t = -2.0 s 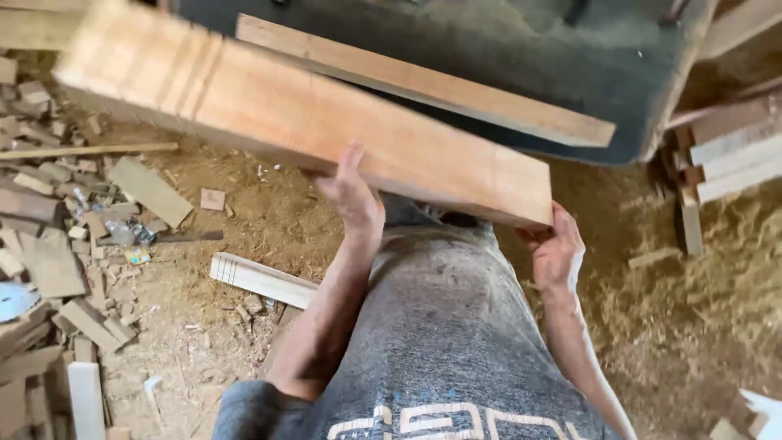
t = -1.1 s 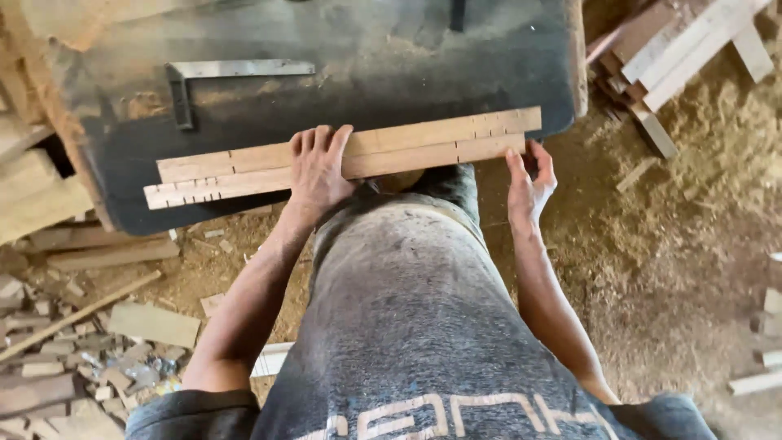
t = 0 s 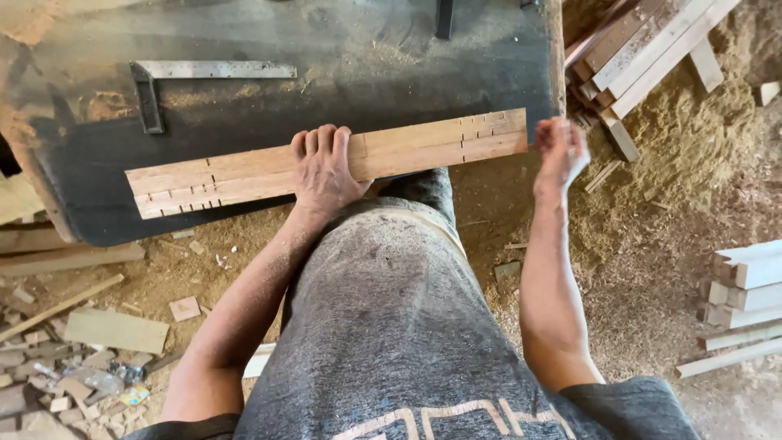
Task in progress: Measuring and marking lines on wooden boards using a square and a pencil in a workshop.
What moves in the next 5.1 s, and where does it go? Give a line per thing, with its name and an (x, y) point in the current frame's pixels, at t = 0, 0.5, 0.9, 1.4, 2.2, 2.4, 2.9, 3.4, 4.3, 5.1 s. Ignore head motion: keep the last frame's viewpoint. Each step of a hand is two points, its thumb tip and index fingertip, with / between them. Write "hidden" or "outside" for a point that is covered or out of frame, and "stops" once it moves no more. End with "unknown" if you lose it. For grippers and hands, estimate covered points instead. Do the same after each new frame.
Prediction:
tan wooden board with saw cuts: (336, 172) (333, 174) (331, 173) (332, 172) (379, 170) stops
orange-brown board with pencil lines: (336, 150) (367, 140) (381, 139) (383, 139) (256, 130) stops
metal try square with black handle: (181, 71) (181, 71) (181, 71) (181, 71) (181, 71) (190, 64) (275, 130) (308, 147) stops
black pencil: hidden (579, 127) (572, 122) (575, 124) (525, 183) (493, 205) (388, 205) (349, 214) (337, 202) (330, 199)
left hand: (363, 185)/(345, 137) (363, 180)/(346, 134) (365, 182)/(348, 133) (366, 181)/(344, 133) (178, 101)/(102, 80) (162, 100)/(139, 90) (291, 200)/(285, 168) (307, 212)/(306, 168) stops
right hand: (561, 119)/(558, 121) (541, 108)/(543, 105) (537, 107)/(543, 103) (545, 100)/(551, 97) (543, 184)/(531, 176) (513, 204)/(497, 197) (359, 198)/(358, 199) (321, 194)/(325, 199) (328, 195)/(322, 188) (322, 196)/(315, 190)

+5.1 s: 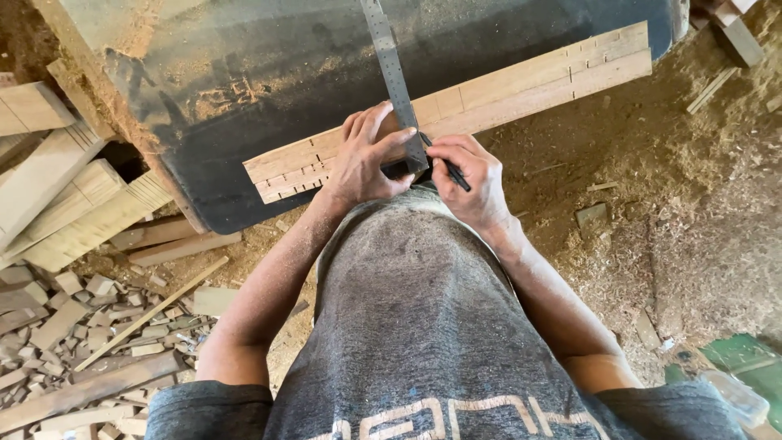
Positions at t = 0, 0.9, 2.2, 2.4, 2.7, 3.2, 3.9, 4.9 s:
tan wooden board with saw cuts: (462, 126) (462, 126) (462, 126) (462, 126) (462, 126) (438, 133) (472, 262) (371, 317)
metal try square with black handle: (406, 116) (454, 99) (454, 97) (448, 89) (563, 51) (551, 5) (397, 270) (231, 316)
black pencil: (446, 163) (512, 159) (526, 167) (483, 146) (570, 157) (574, 43) (426, 303) (275, 348)
left hand: (412, 176)/(416, 132) (456, 162)/(461, 114) (455, 164)/(461, 116) (452, 165)/(457, 114) (414, 164)/(383, 102) (441, 184)/(440, 167) (473, 349)/(455, 358) (381, 319)/(383, 324)
right hand: (437, 161)/(430, 155) (503, 157)/(495, 149) (512, 175)/(490, 169) (460, 141)/(458, 145) (561, 106)/(559, 107) (556, 11)/(539, 26) (404, 302)/(408, 304) (257, 343)/(247, 350)

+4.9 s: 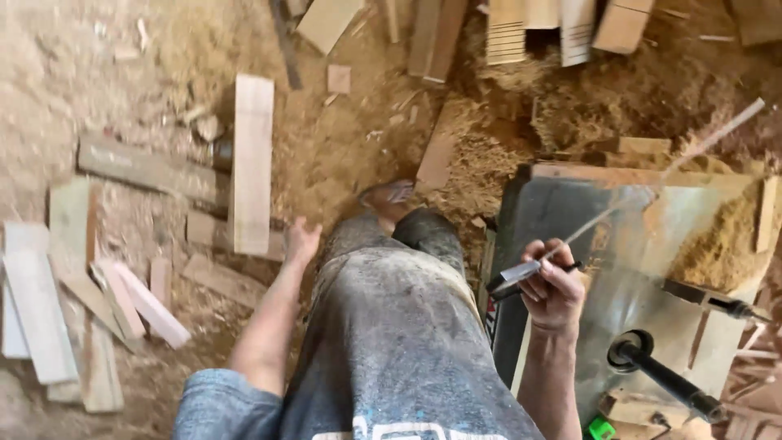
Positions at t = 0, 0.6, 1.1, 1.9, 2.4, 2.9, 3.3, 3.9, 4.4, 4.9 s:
pale whitish board with saw cuts: (577, 27) (577, 27) (577, 27) outside outside (600, 281) (555, 438) (588, 410) (578, 396) (567, 374)
metal try square with black handle: (565, 242) (655, 182) (604, 182) (614, 174) (629, 149) (608, 363) (477, 437) outside outside outside
black pencil: (538, 281) (589, 213) (580, 177) (589, 171) (577, 235) (557, 347) (458, 385) outside outside outside
left hand: (322, 223)/(306, 217) (398, 117)/(387, 111) (537, 23)/(538, 11) outside outside (525, 245)/(541, 219) (544, 357)/(596, 344) (597, 347)/(629, 362) (561, 416)/(592, 432) (539, 364)/(587, 383)
right hand: (546, 265)/(546, 254) (651, 186)/(634, 200) (619, 175)/(612, 186) (606, 173)/(595, 177) (617, 147)/(605, 160) (597, 366)/(637, 332) (483, 425)/(484, 428) outside outside outside

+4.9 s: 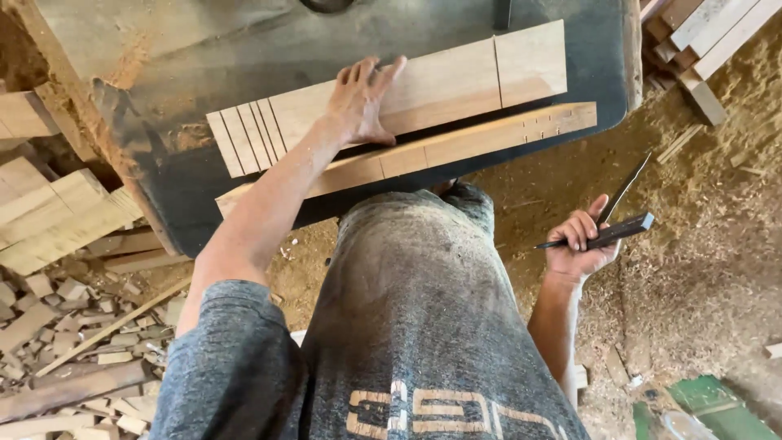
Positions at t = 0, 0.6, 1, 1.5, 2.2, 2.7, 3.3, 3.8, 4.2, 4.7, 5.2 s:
orange-brown board with pencil lines: (413, 158) (413, 158) (413, 158) (413, 158) (399, 158) (391, 166) (402, 166) (413, 165) (420, 163) stops
pale whitish board with saw cuts: (397, 95) (394, 81) (414, 149) (399, 136) (373, 149) (370, 151) (403, 146) (412, 143) (408, 119) (409, 97) (399, 81)
metal try square with black handle: (611, 208) (608, 200) (598, 187) (624, 127) (605, 101) (604, 105) (702, 87) (646, 89) (671, 92) (680, 122) (666, 113)
black pencil: (560, 243) (551, 237) (540, 225) (562, 180) (565, 172) (566, 183) (636, 148) (607, 147) (623, 149) (630, 180) (619, 173)
left hand: (394, 147)/(401, 58) (395, 112)/(365, 88) (417, 196)/(422, 115) (414, 171)/(405, 117) (243, 195)/(205, 189) (277, 191)/(193, 180) (402, 182)/(391, 128) (400, 181)/(391, 127) (418, 137)/(387, 89) (391, 143)/(400, 64) (404, 114)/(373, 83)
right hand: (605, 227)/(605, 198) (606, 214)/(598, 188) (590, 205)/(586, 173) (613, 145)/(609, 115) (594, 124)/(592, 91) (595, 124)/(597, 130) (688, 111)/(682, 112) (636, 99)/(629, 92) (656, 107)/(653, 98) (665, 141)/(660, 132) (650, 133)/(646, 123)

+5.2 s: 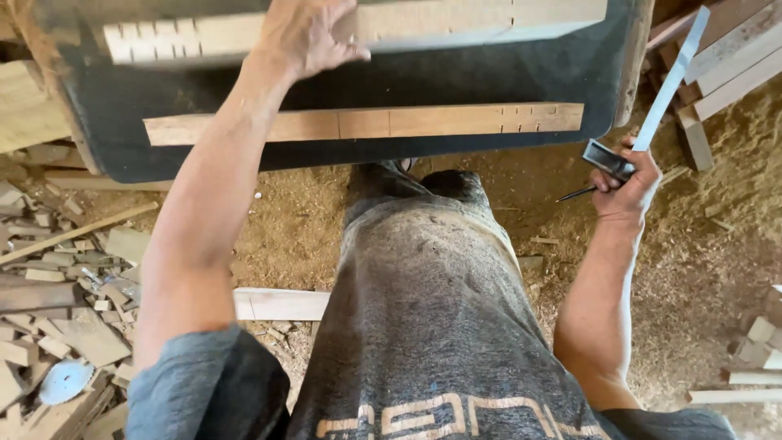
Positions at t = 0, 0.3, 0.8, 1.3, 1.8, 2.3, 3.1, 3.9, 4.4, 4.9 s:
orange-brown board with pencil lines: (367, 123) (367, 123) (367, 122) (360, 134) (351, 138) (353, 140) (355, 143) (360, 146) (374, 144) (386, 142)
pale whitish board with saw cuts: (364, 27) (372, 100) (367, 94) (356, 107) (349, 110) (354, 111) (358, 112) (364, 111) (375, 110) (378, 108)
metal try square with black handle: (644, 137) (623, 135) (594, 124) (594, 118) (599, 119) (601, 123) (600, 126) (601, 125) (608, 124) (601, 129)
black pencil: (583, 191) (569, 188) (554, 184) (557, 187) (568, 193) (569, 193) (570, 193) (572, 193) stops
left hand: (371, 71)/(342, 27) (368, 161)/(376, 71) (375, 136)/(370, 72) (177, 123)/(135, 116) (177, 124)/(152, 116) (177, 126)/(156, 120) (175, 127)/(159, 124) (177, 127)/(160, 123) (180, 125)/(158, 123) (172, 123)/(156, 124)
right hand: (624, 155)/(622, 144) (608, 149)/(603, 120) (581, 144)/(584, 117) (580, 145)/(590, 120) (584, 152)/(588, 109) (585, 150)/(588, 125) (587, 152)/(587, 135) (586, 151)/(587, 141) (586, 148)/(589, 142) (588, 151)/(586, 129)

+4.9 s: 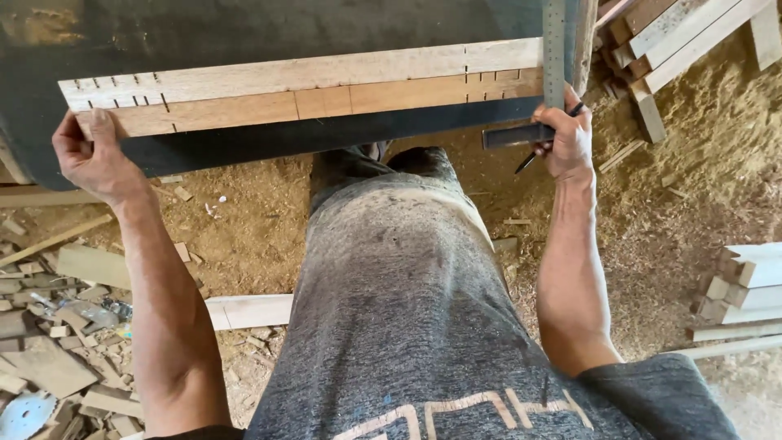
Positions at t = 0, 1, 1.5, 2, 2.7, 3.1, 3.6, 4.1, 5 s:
orange-brown board with pencil lines: (325, 103) (319, 99) (147, 95) stops
pale whitish board with saw cuts: (318, 72) (317, 70) (298, 68) stops
metal try square with black handle: (553, 88) (552, 87) (480, 93) (280, 99) (279, 95) (277, 91) (278, 88) (285, 89) (334, 88)
black pencil: (535, 155) (531, 153) (474, 175) (337, 169) (389, 174) (304, 98) (299, 95) (355, 138) (383, 133)
left hand: (96, 110)/(76, 113) (93, 108)/(77, 109) (368, 174)/(346, 113) (277, 172)/(266, 100) (279, 146)/(279, 94) (277, 146)/(278, 94) (276, 146)/(276, 97) (288, 148)/(291, 97) (332, 140)/(339, 91)
right hand: (542, 112)/(539, 90) (537, 110)/(537, 84) (470, 122)/(458, 121) (301, 148)/(304, 149) (358, 149)/(345, 153) (301, 98)/(284, 83) (292, 94)/(280, 90) (349, 132)/(340, 128) (379, 128)/(366, 115)

